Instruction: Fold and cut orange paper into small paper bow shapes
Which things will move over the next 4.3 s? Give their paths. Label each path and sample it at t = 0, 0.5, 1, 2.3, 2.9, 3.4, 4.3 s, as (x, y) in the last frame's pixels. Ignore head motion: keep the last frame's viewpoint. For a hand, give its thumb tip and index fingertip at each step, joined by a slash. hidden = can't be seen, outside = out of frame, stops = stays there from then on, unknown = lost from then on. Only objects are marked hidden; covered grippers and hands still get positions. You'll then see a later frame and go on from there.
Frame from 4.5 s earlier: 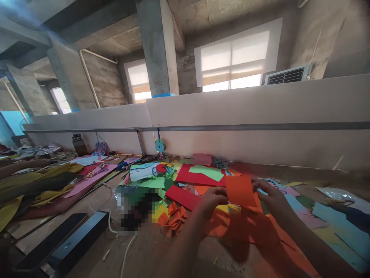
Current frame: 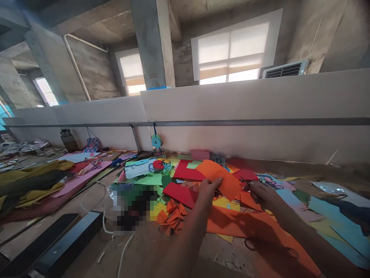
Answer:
orange paper strip: (223, 180) (227, 183) (227, 182) (228, 182) (228, 182) (232, 184) (234, 186)
left hand: (224, 178)/(220, 183) (224, 178)/(222, 181) (225, 178)/(222, 182) (228, 180)/(224, 185) (231, 182)/(227, 183) (234, 183)/(230, 183) (236, 187)/(232, 189)
right hand: (250, 182)/(245, 191) (249, 184)/(246, 195) (249, 183)/(246, 195) (249, 184)/(248, 197) (248, 183)/(248, 197) (248, 183)/(254, 196) (248, 184)/(256, 195)

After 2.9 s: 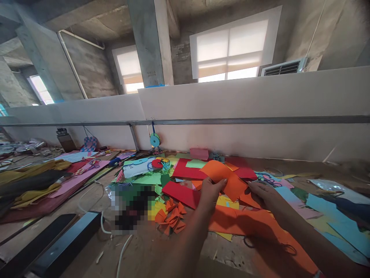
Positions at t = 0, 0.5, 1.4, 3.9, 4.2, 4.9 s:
orange paper strip: (227, 180) (231, 182) (233, 184) (241, 191) stops
left hand: (230, 180)/(226, 181) (233, 181)/(229, 182) (235, 185)/(231, 187) (248, 195)/(244, 196) (248, 196)/(244, 198) (252, 202)/(248, 201)
right hand: (247, 181)/(247, 195) (247, 181)/(253, 194) (246, 182)/(254, 193) (249, 179)/(246, 186) (249, 180)/(244, 186) (249, 181)/(244, 183)

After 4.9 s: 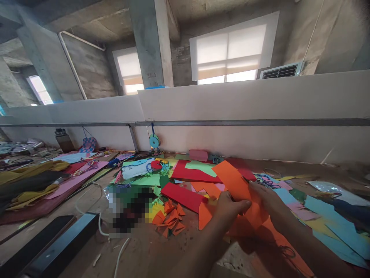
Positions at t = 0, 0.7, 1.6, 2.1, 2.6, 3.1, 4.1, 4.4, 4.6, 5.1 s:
orange paper strip: (240, 193) (240, 196) (241, 197) (245, 201) (246, 201) (250, 206) (256, 210) (257, 210) (252, 206) (238, 188)
dark metal scissors: hidden hidden hidden hidden hidden hidden (253, 178) (254, 178) (260, 183) (261, 190)
left hand: (251, 204)/(247, 203) (229, 178)/(227, 188) (240, 191)/(238, 191) (243, 192)/(240, 194) (247, 195)/(244, 196) (250, 199)/(247, 200) (257, 207)/(254, 208) (258, 209)/(255, 211) (249, 199)/(245, 203) (231, 182)/(228, 184)
right hand: (248, 182)/(243, 184) (247, 181)/(243, 187) (245, 183)/(242, 188) (246, 184)/(241, 186) (248, 181)/(245, 185) (248, 182)/(246, 186) (252, 181)/(250, 187) (256, 179)/(253, 188) (260, 175)/(257, 185) (255, 189)/(251, 195)

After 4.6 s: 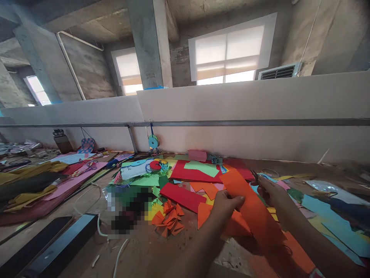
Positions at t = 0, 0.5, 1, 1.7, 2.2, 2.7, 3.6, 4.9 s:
orange paper strip: (250, 205) (236, 188) (224, 197) (217, 200) (221, 199) (221, 201) (215, 199) (218, 195)
dark metal scissors: (258, 183) (259, 190) hidden hidden hidden hidden hidden (260, 214)
left hand: (247, 199)/(243, 202) (229, 182)/(226, 184) (235, 202)/(233, 202) (224, 202)/(224, 200) (232, 205)/(235, 207) (236, 210)/(235, 209) (233, 207)/(232, 209) (232, 208)/(230, 209)
right hand: (258, 175)/(255, 185) (253, 189)/(249, 194) (240, 204)/(237, 205) (238, 213)/(237, 213) (240, 204)/(246, 210) (240, 203)/(242, 198) (240, 202)/(246, 210) (249, 196)/(252, 201)

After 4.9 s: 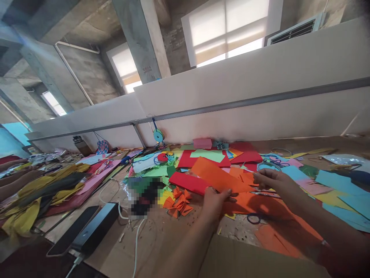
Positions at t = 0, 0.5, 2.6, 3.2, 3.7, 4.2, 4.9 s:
orange paper strip: (221, 178) (238, 178) (241, 182) (249, 185) (251, 188) (248, 184) (244, 186)
left hand: (235, 189)/(233, 190) (234, 186)/(234, 192) (227, 186)/(227, 194) (234, 190)/(233, 199) (240, 192)/(238, 201) (237, 188)/(235, 198) (235, 190)/(233, 199)
right hand: (251, 176)/(256, 181) (243, 185)/(254, 190) (242, 189)/(236, 188) (243, 184)/(245, 191) (247, 182)/(258, 194) unknown

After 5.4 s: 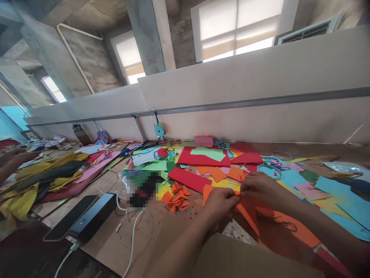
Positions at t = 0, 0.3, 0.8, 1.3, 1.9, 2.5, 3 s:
orange paper strip: (247, 207) (250, 191) (246, 179) (248, 178) (226, 165) (232, 166) (242, 171)
left hand: (237, 199)/(235, 206) (236, 192)/(232, 199) (234, 184)/(234, 193) (238, 187)/(233, 193) (227, 179)/(224, 184) (238, 181)/(232, 186) (224, 185)/(231, 176)
right hand: (241, 190)/(242, 195) (261, 167)/(264, 172) (240, 182)/(242, 188) (242, 182)/(243, 186) (243, 176)/(249, 178) (245, 175)/(254, 183) (237, 183)/(238, 186)

